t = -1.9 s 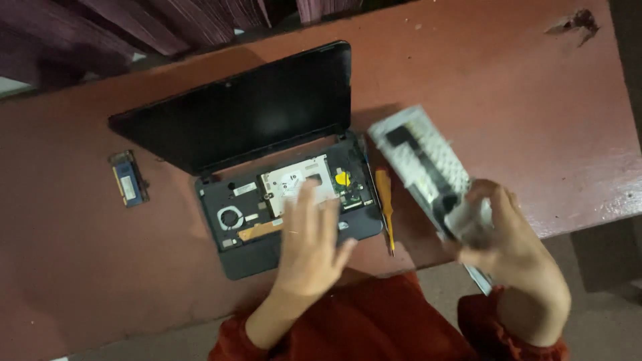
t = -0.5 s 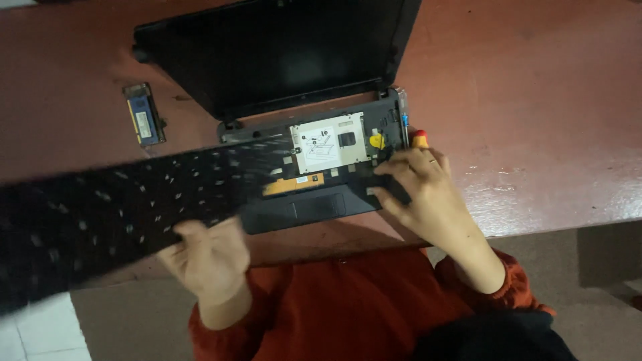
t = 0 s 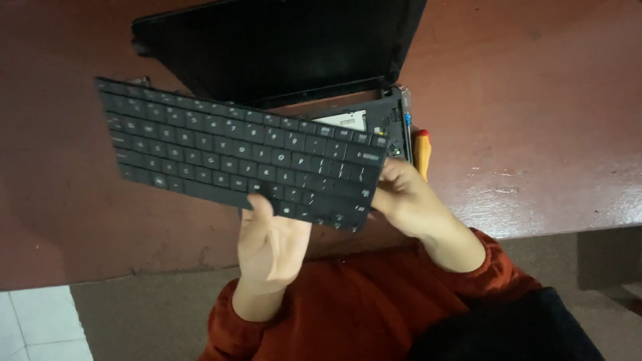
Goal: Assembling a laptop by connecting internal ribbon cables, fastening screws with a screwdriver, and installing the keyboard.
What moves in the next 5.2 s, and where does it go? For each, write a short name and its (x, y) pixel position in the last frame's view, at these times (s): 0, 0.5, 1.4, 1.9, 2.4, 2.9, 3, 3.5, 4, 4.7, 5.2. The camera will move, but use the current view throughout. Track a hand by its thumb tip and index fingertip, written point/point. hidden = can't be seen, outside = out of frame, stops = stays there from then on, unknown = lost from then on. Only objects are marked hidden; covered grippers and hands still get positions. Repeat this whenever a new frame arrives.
black laptop keyboard: (243, 155) (313, 130) (327, 135) (327, 134) (326, 135) (322, 136) (320, 136) (315, 140) (313, 146) (308, 148) (311, 151)
left hand: (264, 190)/(272, 147) (322, 156)/(338, 162) (330, 157)/(347, 165) (331, 159)/(345, 166) (331, 158)/(349, 165) (330, 156)/(347, 165) (330, 155)/(348, 164) (322, 183)/(326, 187) (199, 204)/(179, 181) (320, 179)/(289, 136) (357, 206)/(328, 134)
right hand: (347, 190)/(333, 172) (387, 146)/(389, 145) (388, 149)/(392, 150) (388, 150)/(390, 148) (387, 167)/(389, 146) (383, 167)/(390, 147) (389, 164)/(397, 145) (391, 129)/(404, 70) (386, 145)/(399, 92) (372, 147)/(374, 91) (319, 32)/outside

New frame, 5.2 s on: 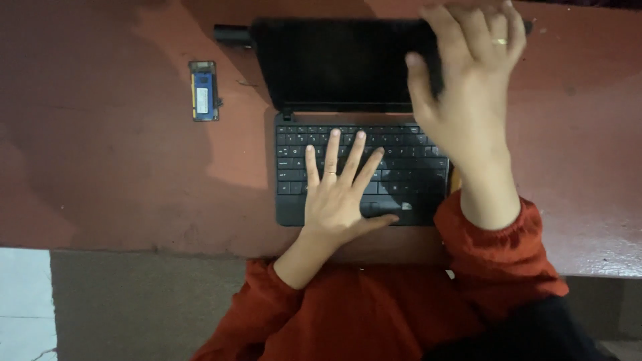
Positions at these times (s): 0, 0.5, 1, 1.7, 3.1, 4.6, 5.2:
black mini laptop: (363, 115) (370, 166) (366, 164) (369, 147) (388, 146) hidden (374, 149)
yellow screwdriver with red cap: (455, 178) (455, 178) (455, 178) (455, 178) (455, 178) (455, 178) (601, 224)
left hand: (400, 219)/(381, 147) (357, 168)/(380, 167) (295, 178)/(260, 153) (275, 148)/(263, 130) (248, 146)/(245, 120) (201, 72)/(206, 75) (271, 198)/(284, 188)
right hand: (414, 55)/(425, 10) (399, 229)/(401, 210) (452, 179)/(459, 160) (431, 184)/(439, 162) (458, 164)/(461, 153) unknown

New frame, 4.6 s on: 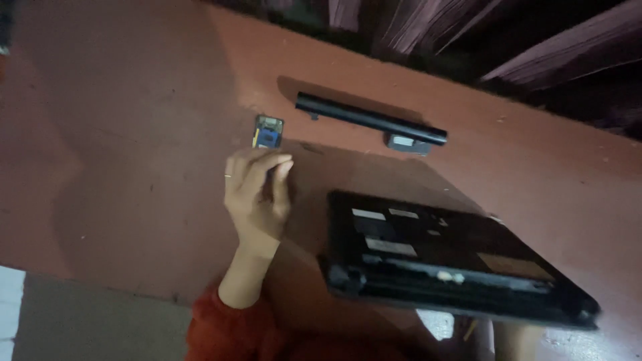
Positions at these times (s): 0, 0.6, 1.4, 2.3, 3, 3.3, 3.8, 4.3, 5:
black mini laptop: hidden (479, 320) (479, 320) (479, 320) (447, 264) (447, 261) (442, 263) (451, 293) (435, 285)
yellow screwdriver with red cap: (469, 329) outside outside outside outside (459, 360) (426, 358) outside outside
left hand: (288, 160)/(290, 160) outside outside outside (334, 265)/(360, 245) (326, 248)/(360, 244) (326, 248)/(358, 245) outside/(381, 324) outside/(435, 343)

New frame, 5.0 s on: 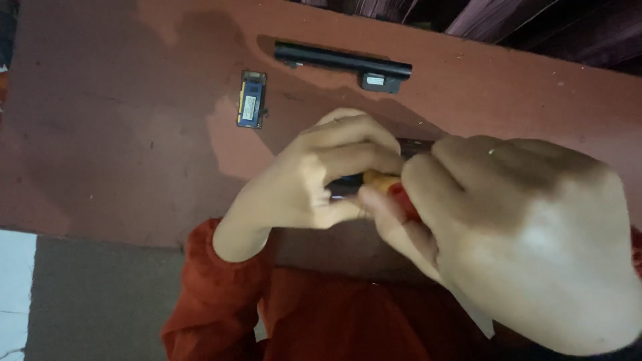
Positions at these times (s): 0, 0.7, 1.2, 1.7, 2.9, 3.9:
black mini laptop: (411, 155) (405, 156) (411, 161) (403, 162) (428, 165) (401, 177)
yellow screwdriver with red cap: (386, 187) (395, 184) (392, 183) (385, 192) (393, 196) (537, 188)
left hand: (386, 217)/(407, 168) (388, 203)/(404, 168) (395, 201)/(394, 170) (359, 241)/(394, 129) (330, 151)/(369, 141) (331, 150)/(332, 128)
right hand: (360, 200)/(459, 222) (347, 203)/(408, 201) (382, 204)/(415, 184) (374, 195)/(451, 229) (406, 217)/(397, 218) (537, 154)/(539, 134)

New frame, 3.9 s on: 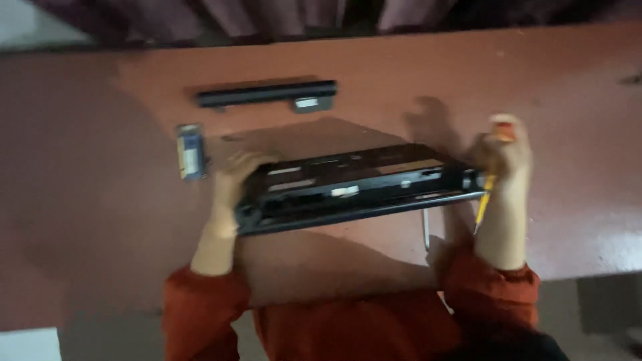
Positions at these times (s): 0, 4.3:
black mini laptop: (359, 189) (392, 302)
yellow screwdriver with red cap: (492, 172) (556, 325)
left hand: (277, 183)/(273, 161) (404, 316)/(404, 333)
right hand: (482, 139)/(481, 117) outside

